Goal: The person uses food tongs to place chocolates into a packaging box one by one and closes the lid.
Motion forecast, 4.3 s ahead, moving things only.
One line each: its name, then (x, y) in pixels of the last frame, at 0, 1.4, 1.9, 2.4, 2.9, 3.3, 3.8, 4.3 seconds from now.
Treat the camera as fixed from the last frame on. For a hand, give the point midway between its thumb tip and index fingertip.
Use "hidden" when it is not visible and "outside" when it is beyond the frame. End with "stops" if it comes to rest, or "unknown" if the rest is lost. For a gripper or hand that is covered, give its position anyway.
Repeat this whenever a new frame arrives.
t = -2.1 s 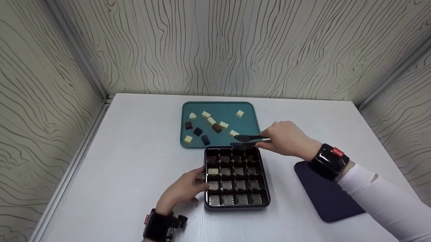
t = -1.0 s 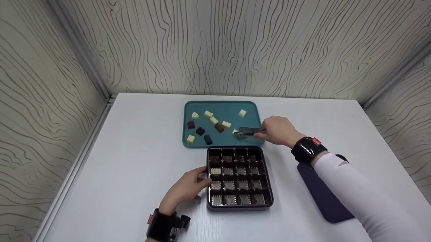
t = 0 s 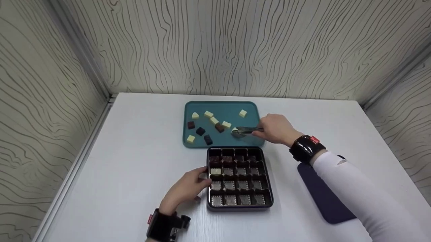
black food tongs: (247, 131) (240, 163) (236, 163) (231, 166) (230, 166) (237, 157) (251, 143) (244, 124)
white chocolate piece: (235, 130) (229, 167) (227, 168) (227, 171) stops
right hand: (264, 141) (261, 166) (255, 166) (248, 167) (248, 168) (259, 163) (269, 151) (261, 134)

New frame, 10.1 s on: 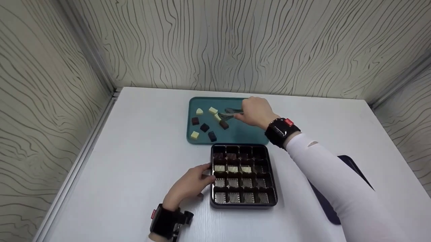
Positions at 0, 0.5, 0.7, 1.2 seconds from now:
right hand: (247, 122) (240, 124) (238, 123) unknown

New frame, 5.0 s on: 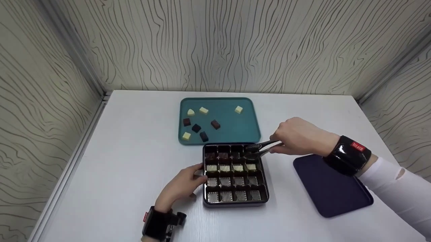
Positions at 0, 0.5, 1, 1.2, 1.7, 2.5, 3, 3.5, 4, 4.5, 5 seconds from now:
black food tongs: (263, 148) (247, 126) (227, 124) (225, 123) (223, 123) (225, 123) (231, 137) (232, 160) (227, 171) (222, 174) (217, 175)
brown chocolate piece: (215, 124) (215, 124) (215, 124) (215, 124) (216, 124) (214, 122) (216, 136) (216, 161) (213, 174) (213, 179) (213, 181)
right hand: (281, 155) (263, 141) (242, 136) (239, 135) (236, 136) (239, 136) (251, 149) (256, 169) (249, 178) (243, 179) (232, 179)

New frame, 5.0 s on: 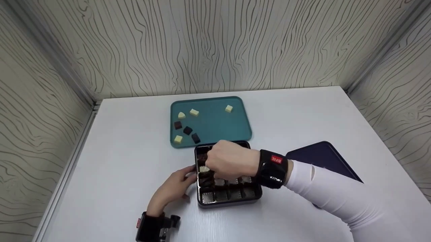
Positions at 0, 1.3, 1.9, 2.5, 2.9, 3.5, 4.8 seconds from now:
black food tongs: (209, 176) (216, 166) (216, 137) (201, 135) (197, 136) (195, 136) (230, 162)
dark rectangular chocolate piece: (195, 138) (195, 138) (195, 138) (195, 138) (195, 138) (195, 138) (216, 164)
right hand: (224, 178) (236, 170) (234, 146) (214, 141) (210, 142) (208, 143) (253, 168)

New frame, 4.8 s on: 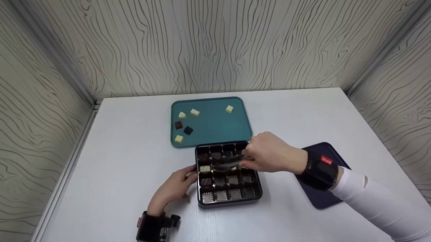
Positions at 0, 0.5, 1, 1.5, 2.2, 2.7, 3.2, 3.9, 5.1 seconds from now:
black food tongs: (230, 162) (228, 171) (224, 174) (221, 176) (223, 174) (226, 147) (205, 127) (194, 127) (217, 139)
dark rectangular chocolate piece: (217, 164) (218, 176) (219, 179) stops
dark square chocolate piece: (189, 130) (189, 130) (189, 130) (189, 130) (189, 130) (189, 130) (189, 130) (187, 130) (203, 141)
right hand: (254, 168) (251, 176) (245, 178) (238, 177) (242, 177) (247, 155) (223, 137) (210, 136) (239, 148)

